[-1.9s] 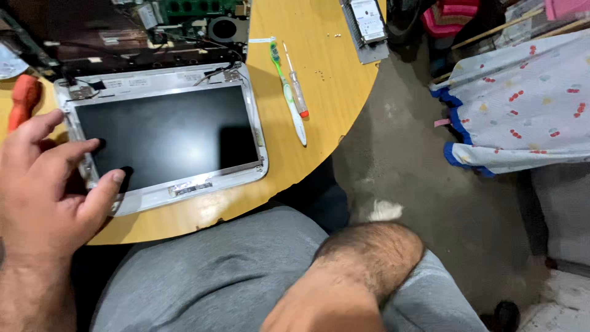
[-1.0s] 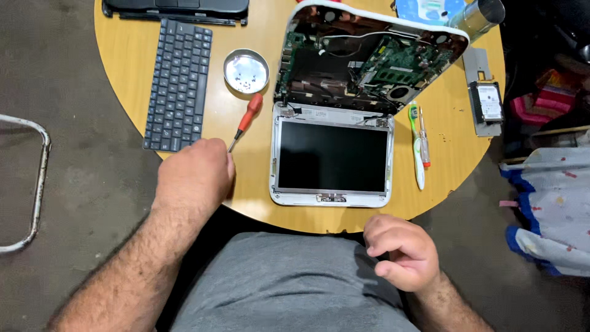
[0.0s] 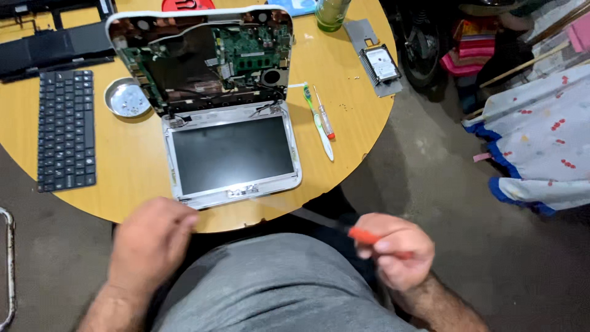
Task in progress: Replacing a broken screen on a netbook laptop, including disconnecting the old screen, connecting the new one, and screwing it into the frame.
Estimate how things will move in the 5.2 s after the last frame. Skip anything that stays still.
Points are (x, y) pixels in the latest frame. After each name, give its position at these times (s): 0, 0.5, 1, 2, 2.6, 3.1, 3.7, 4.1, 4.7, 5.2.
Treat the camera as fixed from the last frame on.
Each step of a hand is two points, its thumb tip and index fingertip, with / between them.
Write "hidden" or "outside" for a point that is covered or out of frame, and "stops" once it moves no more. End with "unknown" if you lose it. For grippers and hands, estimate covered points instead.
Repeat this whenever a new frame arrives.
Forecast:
long orange-handled screwdriver: (345, 230) (321, 150) (306, 133) (293, 110) stops
left hand: (193, 219)/(191, 217) (179, 170)/(176, 170) (195, 182)/(186, 176) (196, 177)/(187, 157) (196, 176)/(179, 152) (192, 168)/(172, 140) (163, 179)/(171, 154) (175, 185)/(171, 155) (183, 197)/(174, 155) (161, 191)/(173, 154)
right hand: (384, 260)/(376, 247) (325, 183)/(322, 175) (304, 163)/(302, 156) (277, 167)/(281, 129) (279, 165)/(282, 131) (281, 164)/(283, 131) (293, 168)/(282, 133) (296, 171)/(281, 136) (296, 171)/(283, 137) (291, 179)/(282, 136)

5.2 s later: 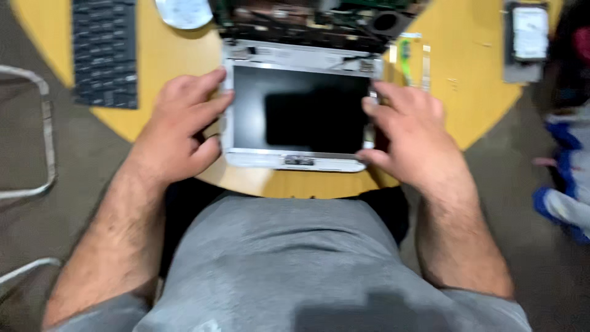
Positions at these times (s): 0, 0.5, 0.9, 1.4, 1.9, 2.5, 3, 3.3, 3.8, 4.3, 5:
left hand: (211, 137)/(232, 96) (222, 138)/(232, 101) (223, 141)/(228, 100) (233, 136)/(232, 98) (235, 130)/(229, 95) (233, 133)/(226, 98) (232, 135)/(225, 100) (234, 134)/(224, 101) (233, 136)/(224, 102) (231, 137)/(223, 101) (328, 220)/(331, 217)
right hand: (357, 161)/(363, 104) (362, 161)/(365, 107) (357, 163)/(359, 117) (363, 167)/(378, 144) (361, 174)/(375, 148) (462, 117)/(459, 114) (455, 96)/(452, 100) (457, 95)/(452, 99) (461, 96)/(452, 103) (467, 106)/(461, 115) (339, 218)/(341, 217)

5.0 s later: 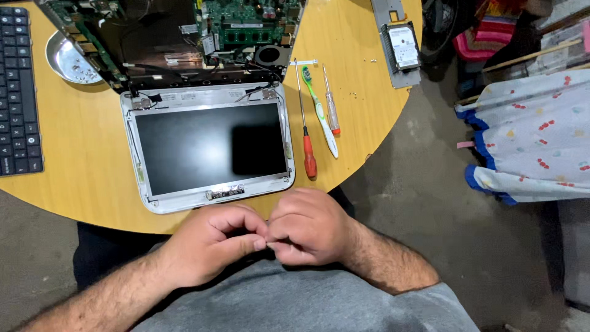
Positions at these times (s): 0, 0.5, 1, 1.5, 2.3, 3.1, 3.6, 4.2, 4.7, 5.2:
long orange-handled screwdriver: (305, 131) (305, 131) (305, 131) (305, 131) (305, 131) (305, 131) (314, 126) (398, 181) (374, 234) (374, 235)
left hand: (265, 242)/(268, 239) (261, 246)/(260, 247) (262, 247)/(258, 247) (263, 254)/(257, 252) (259, 244)/(257, 242) (248, 227)/(243, 233) (243, 224)/(245, 226) (244, 220)/(245, 226) (245, 225)/(245, 228) (248, 229)/(247, 233)
right hand: (270, 238)/(272, 237) (267, 249)/(261, 243) (265, 239)/(267, 238) (265, 250)/(262, 252) (265, 246)/(260, 242) (313, 194)/(293, 177) (318, 169)/(322, 167) (446, 207)/(490, 204) (434, 249)/(471, 238) (432, 252)/(477, 239)

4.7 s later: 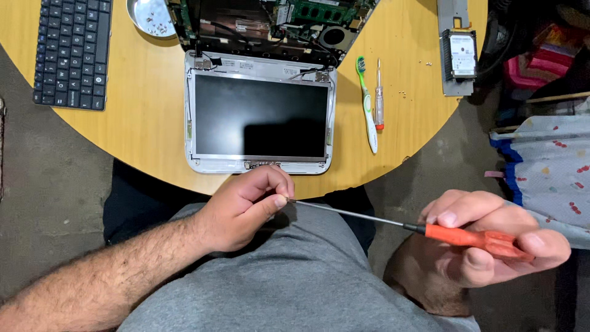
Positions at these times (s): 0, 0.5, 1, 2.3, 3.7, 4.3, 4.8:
long orange-handled screwdriver: (415, 228) (413, 229) (412, 232) (380, 164) (370, 151) (363, 157) (361, 150)
tiny metal screw: (289, 200) (292, 204) (290, 197) (320, 149) (314, 149) (311, 148) (309, 150)
left hand: (283, 196)/(282, 200) (286, 200)/(284, 205) (282, 195)/(281, 198) (266, 176)/(264, 164) (263, 177)/(260, 167) (261, 178)/(261, 166) (259, 173)/(256, 169)
right hand: (479, 252)/(527, 245) (475, 256)/(534, 246) (447, 258)/(565, 258) (411, 180)/(466, 178) (426, 172)/(451, 154) (403, 183)/(434, 161) (384, 162)/(431, 149)

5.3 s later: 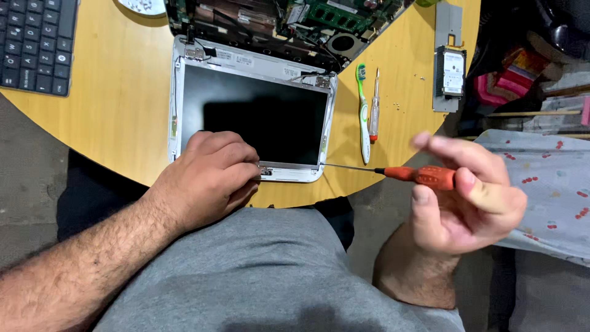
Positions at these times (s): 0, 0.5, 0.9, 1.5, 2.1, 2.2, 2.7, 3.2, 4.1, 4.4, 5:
long orange-handled screwdriver: (381, 171) (378, 175) (379, 176) (382, 174) (384, 174) (384, 173) (383, 178) (393, 179) (484, 148) (475, 144) (475, 164)
tiny metal screw: hidden hidden hidden hidden hidden hidden hidden hidden (426, 113) (423, 112) (395, 122)
left hand: (256, 180)/(253, 175) (255, 178)/(253, 176) (256, 175)/(252, 176) (256, 181)/(255, 176) (257, 183)/(256, 174) (257, 183)/(257, 175) (258, 183)/(258, 173) (260, 186)/(261, 174) (262, 185)/(263, 172) (262, 185)/(262, 172) (268, 188)/(265, 173)
right hand: (421, 185)/(460, 174) (420, 194)/(455, 188) (420, 199)/(456, 187) (427, 194)/(457, 188) (405, 189)/(455, 182) (406, 188)/(452, 178) (396, 190)/(450, 187) (400, 191)/(456, 188) (509, 163)/(548, 176) (497, 158)/(536, 168) (511, 182)/(557, 196)

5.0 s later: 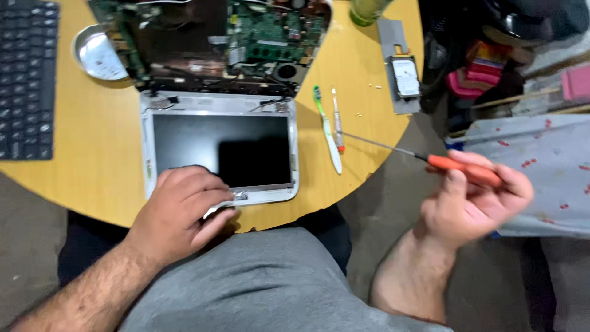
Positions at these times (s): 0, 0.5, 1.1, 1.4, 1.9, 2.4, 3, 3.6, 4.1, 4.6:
long orange-handled screwdriver: (421, 157) (378, 194) (370, 200) (369, 202) (365, 205) (359, 208) (350, 218) (345, 194) (206, 106) (136, 79)
tiny metal screw: (339, 132) (259, 191) (256, 202) (255, 204) (254, 207) (252, 208) (246, 212) (227, 193) (90, 114) hidden
left hand: (235, 212)/(231, 199) (253, 215)/(260, 188) (252, 207)/(259, 204) (249, 207)/(257, 205) (250, 213)/(256, 208) (250, 213)/(253, 212) (249, 217)/(249, 213) (176, 187)/(156, 145) (169, 178)/(151, 148) (168, 175)/(150, 143)
right hand: (456, 167)/(498, 173) (423, 207)/(463, 188) (413, 211)/(452, 191) (413, 214)/(453, 194) (411, 218)/(451, 197) (403, 221)/(445, 203) (395, 234)/(440, 219) (392, 213)/(439, 191) (245, 111)/(266, 75) (170, 69)/(155, 27)

